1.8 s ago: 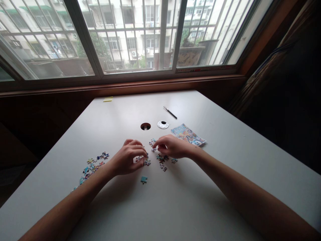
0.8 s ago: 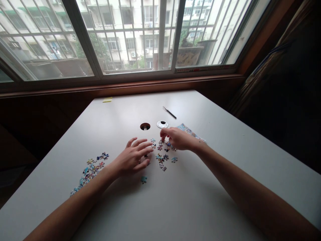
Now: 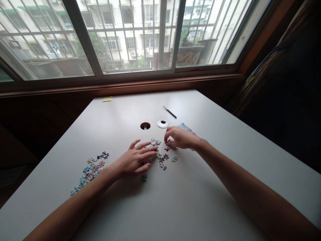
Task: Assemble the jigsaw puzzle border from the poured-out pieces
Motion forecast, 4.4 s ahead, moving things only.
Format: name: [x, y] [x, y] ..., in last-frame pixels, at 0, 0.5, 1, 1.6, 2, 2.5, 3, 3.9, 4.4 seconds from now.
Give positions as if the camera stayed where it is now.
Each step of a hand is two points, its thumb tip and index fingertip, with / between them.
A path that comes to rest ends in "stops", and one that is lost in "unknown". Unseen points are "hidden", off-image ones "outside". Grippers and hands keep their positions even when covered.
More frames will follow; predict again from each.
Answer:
light blue edge puzzle piece: [175, 159] [175, 159] [175, 159] [175, 159] [175, 159] [175, 159] [163, 167] [160, 167] [160, 167]
left hand: [149, 164]/[160, 155] [150, 166]/[160, 159] [152, 165]/[162, 161] [150, 161]/[155, 161] [150, 161]/[155, 161] [149, 161]/[154, 161] [154, 161]/[161, 154] [148, 158]/[159, 150] [150, 160]/[161, 158]
right hand: [168, 144]/[166, 144] [162, 147]/[162, 147] [170, 149]/[169, 151] [175, 150]/[177, 148] [168, 151]/[168, 148] [168, 142]/[170, 142] [170, 168]/[172, 167] [161, 144]/[160, 144] [162, 151]/[160, 150]

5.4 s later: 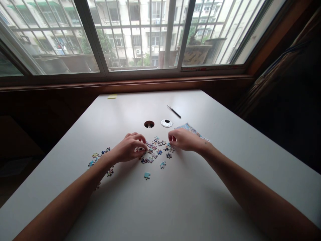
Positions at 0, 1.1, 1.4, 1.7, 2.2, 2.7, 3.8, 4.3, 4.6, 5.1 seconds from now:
light blue edge puzzle piece: [163, 165] [163, 165] [163, 165] [163, 165] [163, 165] [163, 165] [163, 165] [163, 162] [160, 166] [154, 175]
left hand: [145, 151]/[149, 151] [141, 152]/[149, 152] [145, 153]/[154, 150] [144, 153]/[152, 149] [152, 160]/[163, 151] [144, 164]/[151, 162] [143, 180]/[150, 175] [144, 179]/[148, 178] [146, 175]/[148, 176] [148, 175]/[151, 175]
right hand: [172, 142]/[171, 143] [167, 143]/[162, 146] [169, 142]/[163, 144] [172, 139]/[166, 142] [177, 139]/[171, 143] [177, 140]/[171, 141] [168, 164]/[163, 161] [167, 163]/[166, 160] [163, 167]/[163, 165] [158, 176]/[158, 173]

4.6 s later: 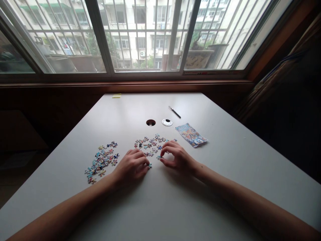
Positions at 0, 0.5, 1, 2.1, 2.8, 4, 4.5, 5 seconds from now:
light blue edge puzzle piece: [159, 158] [154, 165] [153, 163] [149, 162] stops
blue patterned edge puzzle piece: hidden hidden hidden hidden [158, 137] [152, 162] stops
right hand: [162, 159]/[162, 157] [157, 166]/[157, 164] [159, 165]/[159, 168] [166, 147]/[165, 148] [158, 134]/[159, 134] [159, 158]/[154, 161] [157, 160]/[154, 158] [156, 161]/[152, 157]

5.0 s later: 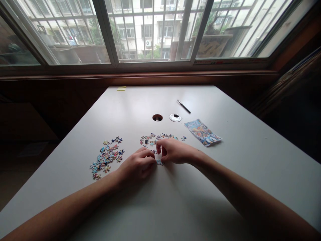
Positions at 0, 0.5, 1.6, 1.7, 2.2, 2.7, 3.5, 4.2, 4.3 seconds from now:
left hand: [152, 165]/[158, 166] [151, 165]/[158, 167] [142, 148]/[142, 150] [142, 149]/[142, 151] [142, 148]/[142, 150] [140, 148]/[142, 150] [136, 150]/[137, 145] [138, 151]/[142, 142] [138, 151]/[142, 142]
right hand: [164, 160]/[159, 155] [168, 146]/[164, 146] [178, 137]/[175, 136] [178, 138]/[175, 137] [178, 138]/[176, 137] [180, 137]/[177, 136] [186, 136]/[181, 135] [181, 135]/[176, 134] [181, 134]/[176, 133]

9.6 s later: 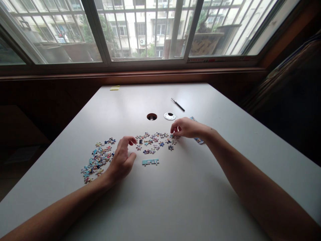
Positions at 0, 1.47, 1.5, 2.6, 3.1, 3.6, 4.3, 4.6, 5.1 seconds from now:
small teal patterned puzzle piece: hidden hidden hidden [158, 144] [162, 161] [161, 161] [161, 161] [160, 161] [178, 135]
left hand: [131, 153]/[137, 143] [131, 154]/[136, 143] [131, 154]/[136, 143] [132, 155]/[138, 146] [138, 157]/[145, 157] [137, 157]/[144, 157] [143, 160]/[149, 159] [147, 172]/[159, 166] [149, 186]/[156, 185]
right hand: [175, 135]/[172, 135] [174, 131]/[171, 130] [174, 131]/[171, 130] [160, 146]/[158, 142] [163, 162]/[160, 159] [164, 163]/[160, 160] [165, 162]/[163, 161] [166, 161]/[164, 161] [179, 136]/[175, 133]

